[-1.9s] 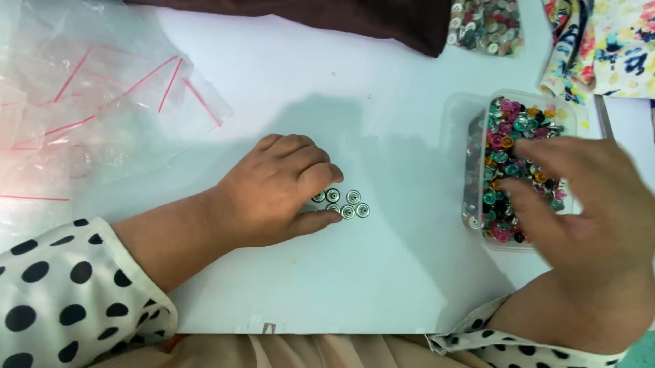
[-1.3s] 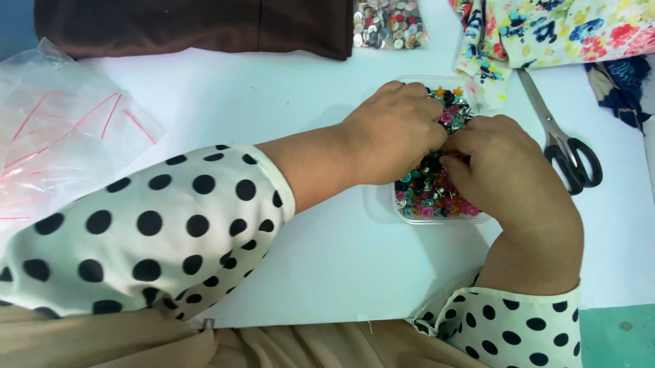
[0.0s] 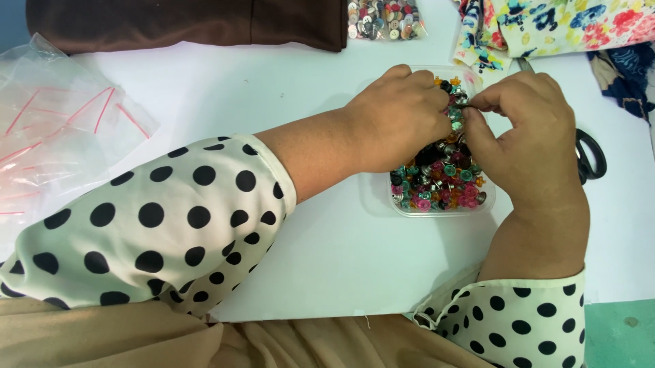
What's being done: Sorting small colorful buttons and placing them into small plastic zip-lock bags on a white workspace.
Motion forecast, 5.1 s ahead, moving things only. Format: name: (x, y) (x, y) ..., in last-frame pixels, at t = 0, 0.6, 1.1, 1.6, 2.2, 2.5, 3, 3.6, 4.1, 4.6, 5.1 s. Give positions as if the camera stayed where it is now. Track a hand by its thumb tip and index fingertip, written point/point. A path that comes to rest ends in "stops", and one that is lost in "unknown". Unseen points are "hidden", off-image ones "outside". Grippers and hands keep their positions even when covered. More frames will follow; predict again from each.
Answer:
round silver button: hidden (296, 217) (279, 209) stops
round silver button: hidden (232, 205) hidden hidden hidden hidden hidden hidden (245, 200) stops
round silver button: hidden hidden hidden hidden hidden hidden hidden (278, 159) (242, 179) (241, 189) (241, 189)
round silver button: hidden hidden hidden hidden hidden hidden hidden (452, 138) (271, 169) (278, 177) hidden
left hand: (406, 131)/(422, 140) (220, 193)/(217, 199) (202, 184)/(194, 210) (260, 169)/(251, 174) (421, 128)/(426, 138) (430, 128)/(432, 136) (423, 125)/(432, 130) (254, 156)/(255, 161) (219, 175)/(215, 177) (206, 174)/(217, 173) (231, 213)/(238, 177)
right hand: (476, 110)/(475, 112) (285, 215)/(289, 217) (265, 202)/(264, 209) (483, 128)/(475, 121) (459, 151)/(471, 156) (456, 144)/(468, 155) (469, 141)/(468, 144) (454, 140)/(459, 128) (267, 170)/(271, 167) (278, 180)/(271, 167) (266, 216)/(241, 170)

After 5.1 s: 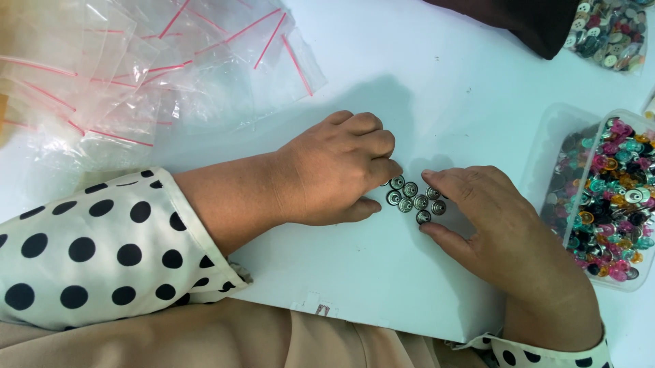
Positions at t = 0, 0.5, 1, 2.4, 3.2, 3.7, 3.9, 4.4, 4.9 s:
round silver button: (397, 182) (399, 182) hidden hidden hidden (384, 183) stops
left hand: (372, 207)/(395, 172) (373, 204)/(380, 183) (384, 226)/(413, 177) (384, 204)/(384, 191) (369, 212)/(392, 185) (361, 205)/(396, 181) (359, 191)/(392, 186) (358, 196)/(384, 189) (360, 194)/(386, 187)
right hand: (424, 229)/(426, 177) (426, 223)/(426, 178) (426, 227)/(425, 178) (419, 221)/(426, 180) (438, 222)/(429, 181) (466, 187)/(449, 151) (472, 178)/(450, 146) (474, 167)/(450, 144) (465, 170)/(444, 151)

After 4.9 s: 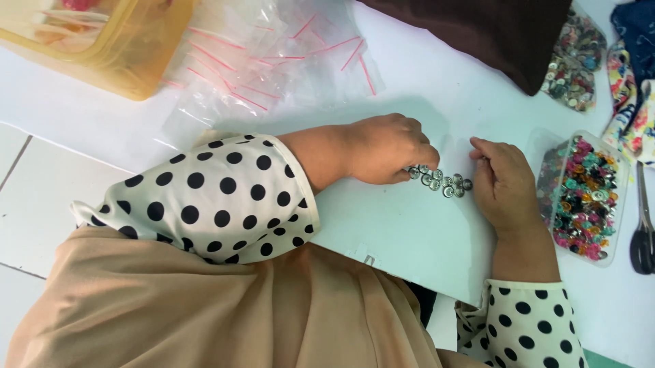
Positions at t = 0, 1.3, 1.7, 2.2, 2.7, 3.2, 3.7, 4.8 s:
small clear zip-lock bag: hidden (437, 121) (439, 136) (430, 149) (425, 159) (426, 150) (427, 115) (436, 159)
left hand: (405, 174)/(427, 167) (422, 114)/(419, 119) (421, 138)/(415, 143) (420, 171)/(423, 153) (428, 197)/(451, 129) (429, 169)/(446, 139) (441, 144)/(448, 97) (442, 189)/(463, 147)
right hand: (486, 157)/(472, 142) (458, 148)/(465, 135) (444, 157)/(450, 152) (437, 162)/(436, 155) (435, 166)/(432, 166) (445, 158)/(441, 147) (492, 163)/(487, 152) (497, 162)/(494, 151)

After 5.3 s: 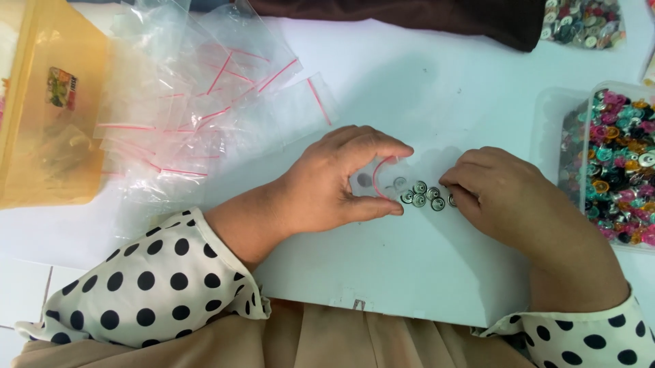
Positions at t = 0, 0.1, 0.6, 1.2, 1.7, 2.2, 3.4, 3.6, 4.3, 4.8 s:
small clear zip-lock bag: (379, 180) (384, 183) (387, 189) (385, 190) (373, 175) (371, 177) (368, 173) (368, 174) (369, 178) (365, 169)
round silver button: (453, 200) (453, 200) (453, 200) (448, 174) hidden hidden hidden hidden hidden hidden
round silver button: (437, 203) (437, 203) (437, 203) (437, 203) (437, 203) hidden (436, 192) (435, 191) (436, 182) (432, 178)
left hand: (402, 211)/(406, 155) (402, 218)/(409, 162) (401, 224)/(413, 169) (398, 225)/(410, 173) (394, 211)/(404, 152) (394, 213)/(401, 155) (389, 206)/(397, 152) (388, 207)/(397, 153) (387, 212)/(399, 158) (384, 200)/(392, 149)
right hand: (452, 187)/(441, 182) (451, 178)/(442, 173) (466, 185)/(460, 179) (454, 179)/(448, 177) (458, 196)/(453, 182) (439, 209)/(430, 194) (446, 196)/(432, 189) (448, 192)/(433, 187) (446, 184)/(434, 178) (442, 178)/(433, 174)

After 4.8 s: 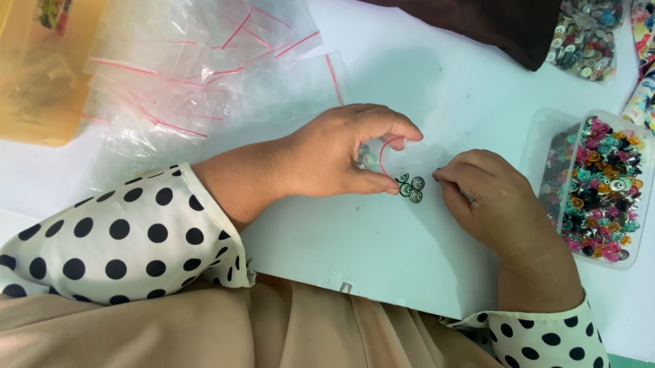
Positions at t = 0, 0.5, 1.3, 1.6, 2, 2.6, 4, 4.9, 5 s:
small clear zip-lock bag: (381, 156) (383, 170) (380, 158) (382, 170) (398, 192) (392, 177) (383, 140) (385, 130) (387, 141)
round silver button: (416, 195) (416, 195) (416, 195) (416, 195) (416, 195) (416, 195) (416, 195) (397, 183) (405, 183)
round silver button: (437, 176) (458, 173) hidden hidden hidden hidden hidden hidden hidden
left hand: (393, 189)/(413, 140) (391, 199)/(414, 154) (396, 192)/(414, 138) (391, 203)/(415, 155) (402, 221)/(428, 179) (407, 212)/(425, 161) (409, 180)/(420, 112) (405, 169)/(419, 102) (412, 181)/(426, 121)
right hand: (446, 177)/(438, 172) (467, 170)/(463, 176) (415, 200)/(413, 186) (430, 194)/(423, 185) (433, 206)/(431, 205) (434, 191)/(442, 187) (413, 178)/(411, 179) (399, 185)/(396, 173) (395, 186)/(395, 186)

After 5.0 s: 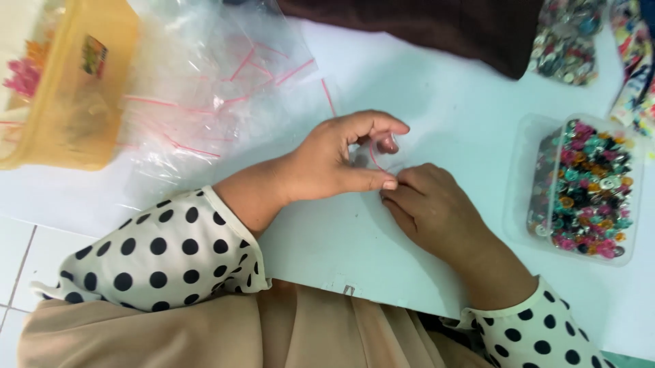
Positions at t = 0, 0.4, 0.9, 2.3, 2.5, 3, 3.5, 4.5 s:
small clear zip-lock bag: (372, 152) (434, 70) (457, 37) outside outside outside outside outside
round silver button: (391, 188) (422, 181) hidden hidden hidden hidden hidden hidden
left hand: (396, 186)/(405, 133) (451, 146)/(512, 23) (466, 125)/outside outside outside outside outside outside
right hand: (386, 192)/(386, 192) (432, 179)/(423, 174) outside (470, 4)/outside outside outside outside outside

